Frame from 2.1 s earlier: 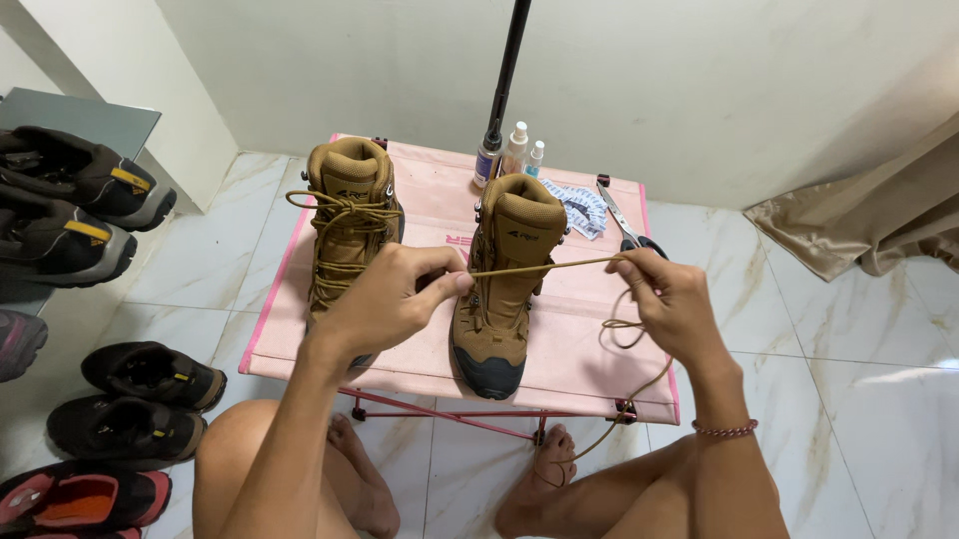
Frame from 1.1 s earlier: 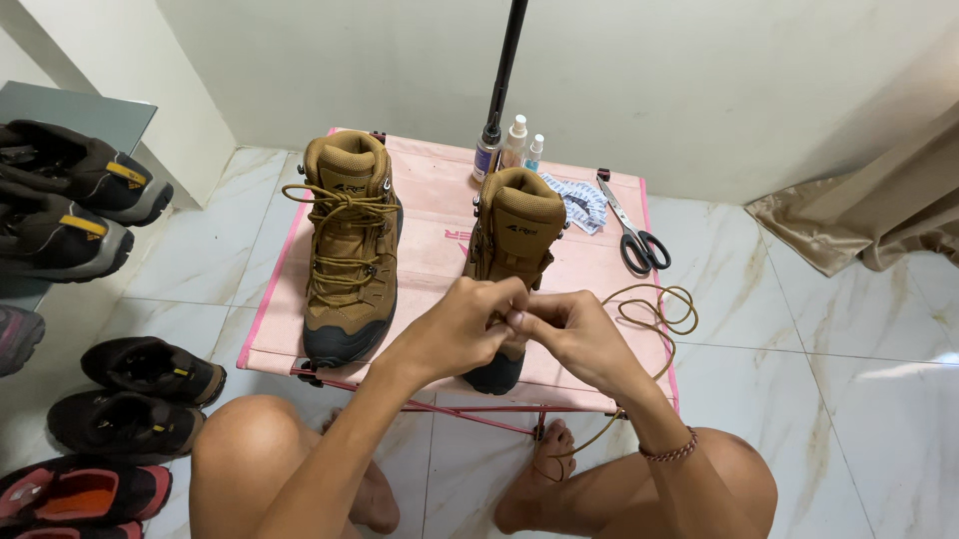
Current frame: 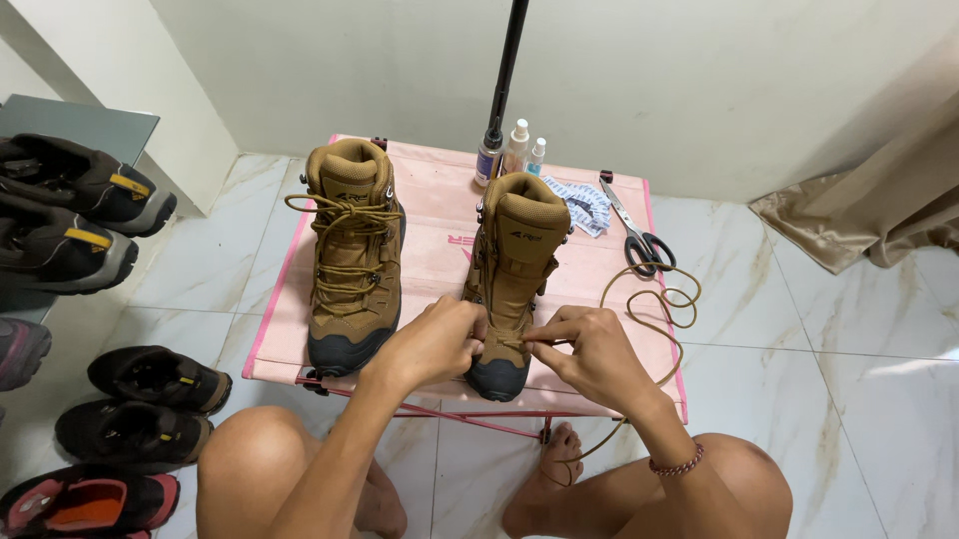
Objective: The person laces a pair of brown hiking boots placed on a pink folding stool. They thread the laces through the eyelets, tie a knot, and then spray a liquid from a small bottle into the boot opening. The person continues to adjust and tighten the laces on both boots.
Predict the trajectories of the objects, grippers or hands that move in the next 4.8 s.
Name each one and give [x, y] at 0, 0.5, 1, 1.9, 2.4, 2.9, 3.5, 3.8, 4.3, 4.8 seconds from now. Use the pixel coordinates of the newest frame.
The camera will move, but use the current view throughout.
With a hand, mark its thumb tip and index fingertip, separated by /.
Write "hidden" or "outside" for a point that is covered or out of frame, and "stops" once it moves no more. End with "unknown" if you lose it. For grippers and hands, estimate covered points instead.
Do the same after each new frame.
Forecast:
brown hiking boot: [511, 284] [511, 286] [511, 284] [511, 285] [511, 284] [515, 283] [510, 284] [512, 283] [512, 278] [524, 269]
left hand: [479, 346]/[476, 349] [476, 350]/[473, 355] [465, 347]/[456, 355] [481, 342]/[479, 347] [481, 342]/[478, 343] [486, 338]/[486, 340] [424, 301]/[434, 305] [476, 277]/[481, 282] [485, 339]/[465, 275] [539, 400]/[484, 255]
right hand: [530, 346]/[520, 339] [534, 343]/[526, 337] [536, 342]/[527, 337] [531, 342]/[527, 342] [522, 344]/[512, 337] [512, 344]/[509, 338] [521, 331]/[514, 329] [493, 327]/[487, 300] [519, 295]/[515, 288] [530, 267]/[519, 265]

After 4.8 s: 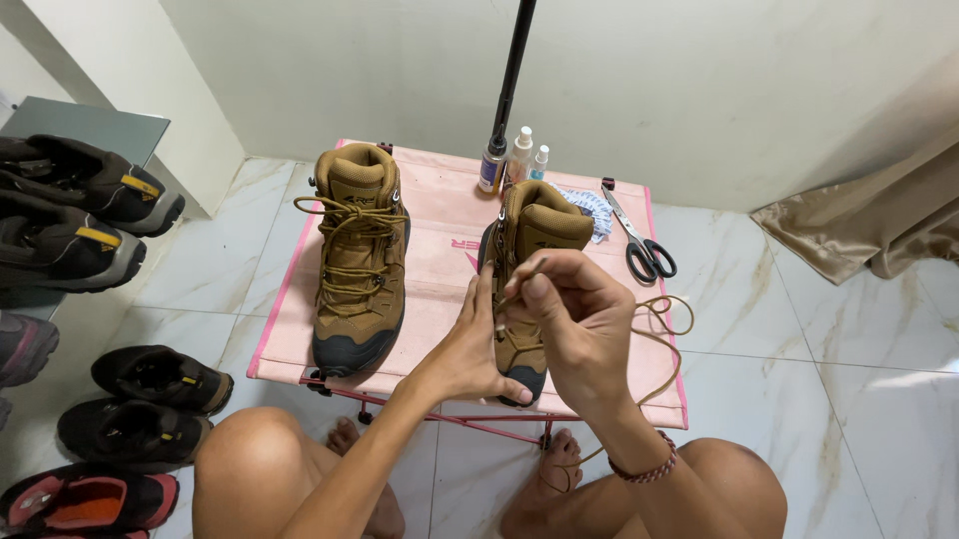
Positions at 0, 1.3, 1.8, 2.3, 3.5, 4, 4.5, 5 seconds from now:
long brown shoelace: [653, 307] [625, 314] [626, 314] [625, 314] stops
left hand: [539, 407]/[485, 262] [494, 345]/[495, 335] [487, 348]/[493, 334] [480, 342]/[494, 341] [467, 334]/[490, 329] [492, 329]/[487, 338] [490, 337]/[477, 356] [490, 325]/[485, 343]
right hand: [531, 274]/[520, 272] [504, 352]/[500, 350] [508, 349]/[512, 350] [501, 364]/[501, 346] [505, 342]/[513, 349] [491, 352]/[502, 350] [504, 353]/[511, 358] [504, 341]/[512, 346]

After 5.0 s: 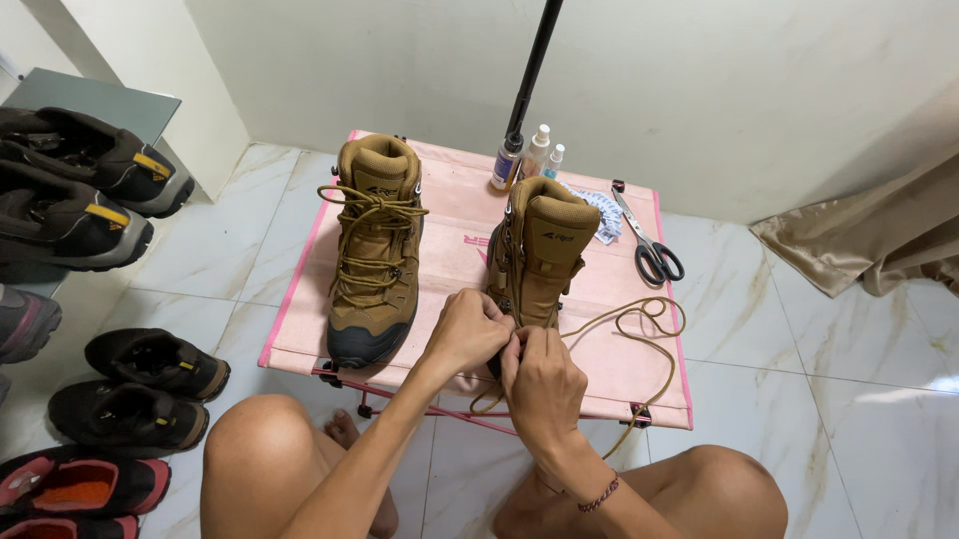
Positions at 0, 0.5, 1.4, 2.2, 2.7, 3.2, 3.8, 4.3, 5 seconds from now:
brown hiking boot: [533, 279] [536, 274] [533, 285] [515, 251] [513, 247] stops
left hand: [504, 322]/[498, 339] [506, 314]/[499, 333] [511, 333]/[498, 349] [509, 294]/[503, 310] [493, 292]/[497, 286] [507, 296]/[508, 289] [509, 296]/[508, 290] [512, 286]/[510, 290] [505, 290]/[508, 300]
right hand: [517, 338]/[524, 343] [518, 329]/[525, 338] [510, 308]/[551, 282] [514, 268]/[540, 242] [520, 318]/[522, 312] [520, 307]/[524, 307] [516, 314]/[521, 308] stops

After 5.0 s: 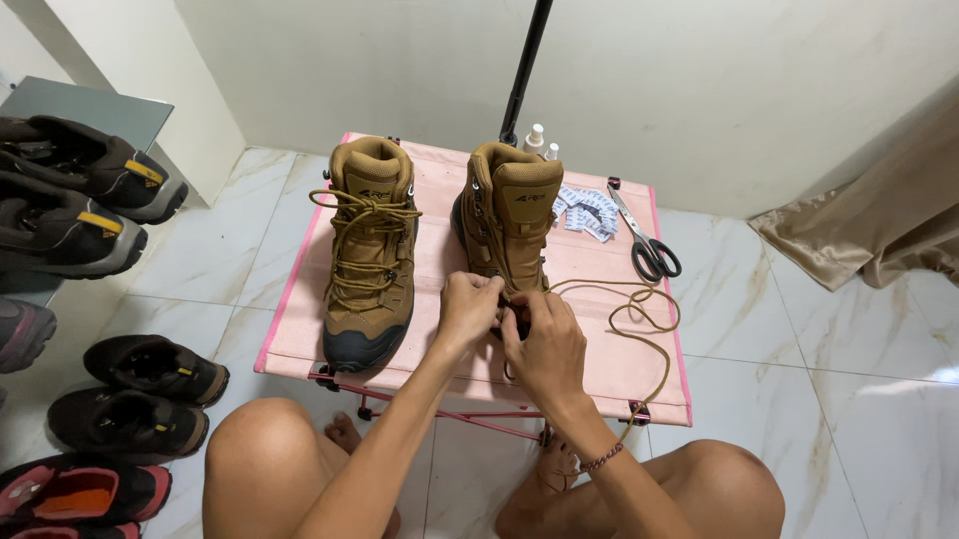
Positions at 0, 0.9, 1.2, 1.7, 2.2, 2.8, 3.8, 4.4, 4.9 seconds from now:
left hand: [501, 288]/[505, 298] [503, 281]/[509, 286] [505, 286]/[507, 299] [495, 281]/[497, 296] [490, 284]/[493, 293] [488, 273]/[490, 288] [495, 281]/[496, 295] [489, 267]/[488, 277] [497, 277]/[492, 285]

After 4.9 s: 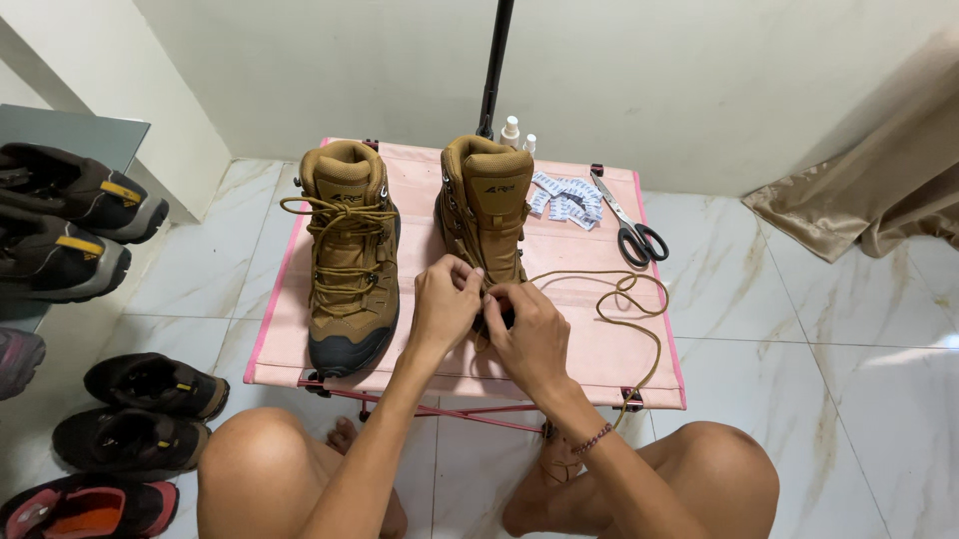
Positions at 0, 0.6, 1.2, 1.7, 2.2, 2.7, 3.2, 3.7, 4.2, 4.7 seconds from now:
long brown shoelace: [616, 289] [616, 290] [615, 289] [616, 289] [614, 289] [603, 292] [605, 289] [511, 292] stops
left hand: [481, 273]/[477, 281] [469, 261]/[474, 276] [483, 282]/[482, 294] [447, 234]/[451, 247] [477, 275]/[476, 287] [447, 235]/[454, 245] [479, 272]/[471, 284] [436, 246]/[444, 257] [468, 273]/[461, 288] [479, 268]/[468, 286]
right hand: [490, 299]/[489, 296] [496, 299]/[489, 295] [495, 301]/[489, 298] [495, 300]/[490, 298] [487, 316]/[487, 300] [489, 314]/[490, 295] [531, 296]/[524, 281] [519, 297]/[514, 281] [500, 310]/[509, 279] [501, 309]/[511, 278]

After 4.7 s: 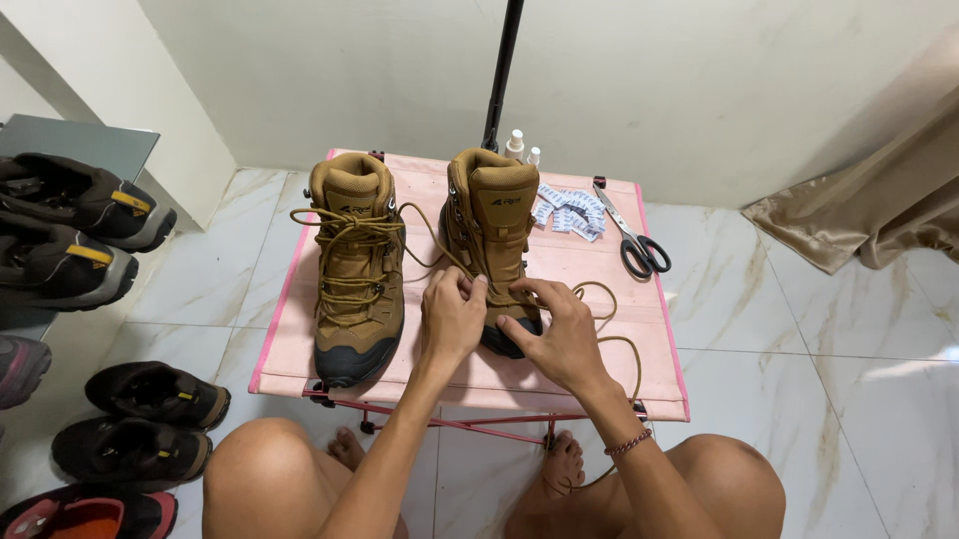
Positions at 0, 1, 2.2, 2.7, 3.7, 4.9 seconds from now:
left hand: [481, 279]/[470, 296] [437, 233]/[434, 246] [465, 267]/[465, 278] [479, 284]/[477, 303] [445, 260]/[450, 271] [545, 336]/[482, 290]
right hand: [503, 319]/[514, 288] [501, 321]/[510, 289] [501, 321]/[513, 289] [504, 321]/[514, 289] [500, 321]/[514, 290] [546, 350]/[541, 313]

